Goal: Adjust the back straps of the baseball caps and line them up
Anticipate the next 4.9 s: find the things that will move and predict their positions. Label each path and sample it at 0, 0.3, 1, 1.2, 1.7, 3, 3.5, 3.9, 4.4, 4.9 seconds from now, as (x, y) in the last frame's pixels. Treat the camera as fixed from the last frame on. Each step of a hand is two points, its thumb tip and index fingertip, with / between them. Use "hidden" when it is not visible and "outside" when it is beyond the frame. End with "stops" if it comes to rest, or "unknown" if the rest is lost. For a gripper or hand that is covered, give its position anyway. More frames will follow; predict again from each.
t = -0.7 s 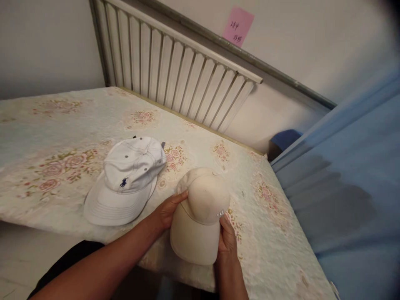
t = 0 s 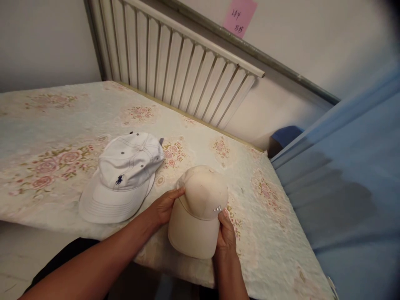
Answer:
beige baseball cap: (199, 210) (198, 211) (196, 208) (193, 201) (190, 192) (207, 187) (206, 188) (211, 189) (215, 195) (217, 200)
left hand: (188, 191)/(197, 193) (188, 192)/(196, 190) (187, 189)/(193, 185) (184, 183)/(188, 180) (179, 176)/(183, 174) (189, 188)/(196, 181) (195, 196)/(202, 192) (192, 192)/(196, 185) (197, 200)/(204, 194) (192, 191)/(200, 191)
right hand: (217, 211)/(218, 198) (217, 213)/(218, 200) (219, 206)/(210, 201) (214, 209)/(206, 204) (209, 221)/(196, 207) (242, 207)/(239, 198) (215, 206)/(211, 196) (222, 207)/(219, 199) (216, 212)/(217, 193) (222, 217)/(221, 202)

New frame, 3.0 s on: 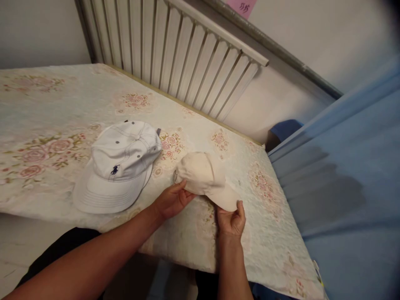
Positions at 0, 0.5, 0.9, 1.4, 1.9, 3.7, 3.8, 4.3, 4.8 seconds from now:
beige baseball cap: (205, 178) (204, 180) (209, 181) (213, 186) (214, 191) (208, 203) (207, 202) (203, 183) (202, 181)
left hand: (187, 179)/(194, 173) (193, 188)/(200, 183) (189, 184)/(194, 176) (194, 191)/(202, 185) (190, 183)/(198, 182) (192, 186)/(202, 189) (192, 187)/(200, 187) (183, 175)/(190, 170) (188, 178)/(194, 172)
right hand: (238, 199)/(236, 190) (213, 198)/(209, 187) (219, 198)/(217, 191) (214, 203)/(214, 185) (219, 208)/(218, 193) (223, 197)/(218, 194) (222, 197)/(216, 193) (233, 200)/(224, 193) (210, 204)/(213, 188)

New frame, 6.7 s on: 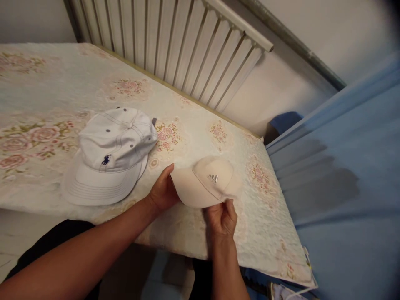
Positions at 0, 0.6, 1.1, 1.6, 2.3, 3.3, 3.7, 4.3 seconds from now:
beige baseball cap: (207, 182) (204, 190) (202, 200) (197, 203) (195, 203) (193, 205) stops
left hand: (176, 167)/(189, 171) (180, 169)/(194, 172) (184, 174)/(197, 183) (181, 172)/(188, 164) (182, 171)/(189, 168) (183, 175)/(189, 169) stops
right hand: (229, 195)/(227, 182) (228, 195)/(225, 186) (229, 192)/(222, 187) (226, 193)/(222, 187) (226, 191)/(222, 187) (222, 191)/(219, 188) stops

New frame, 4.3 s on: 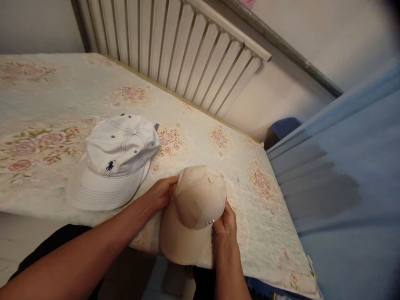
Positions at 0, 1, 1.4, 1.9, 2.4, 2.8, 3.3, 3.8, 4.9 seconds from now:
beige baseball cap: (193, 212) (195, 211) (195, 211) (194, 212) (194, 210) (194, 211) (194, 215) (194, 224) (218, 248)
left hand: (184, 181)/(191, 176) (186, 183)/(192, 180) (186, 184)/(192, 181) (185, 185)/(191, 181) (181, 182)/(189, 184) (180, 191)/(184, 189) (178, 207)/(183, 196) (176, 225)/(182, 211) (221, 247)/(219, 218)
right hand: (221, 197)/(219, 192) (224, 197)/(222, 193) (224, 196)/(222, 193) (222, 196)/(220, 191) (224, 198)/(219, 195) (223, 213)/(219, 206) (219, 221)/(220, 210) (218, 222)/(219, 211) outside/(197, 263)

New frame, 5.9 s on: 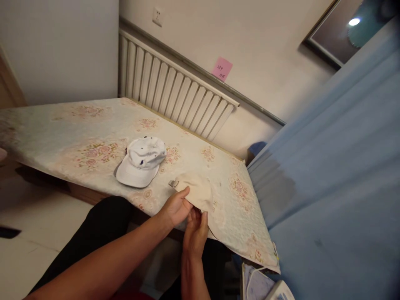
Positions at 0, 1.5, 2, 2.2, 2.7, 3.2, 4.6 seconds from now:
left hand: (190, 186)/(196, 181) (191, 190)/(194, 184) (186, 187)/(187, 189) (175, 183)/(187, 184) (181, 187)/(189, 185) (180, 186)/(186, 183) (173, 182)/(182, 178)
right hand: (206, 212)/(206, 201) (207, 203)/(208, 193) (206, 200)/(202, 190) (209, 202)/(207, 191) (217, 204)/(216, 197) (216, 202)/(215, 194) (223, 206)/(219, 197)

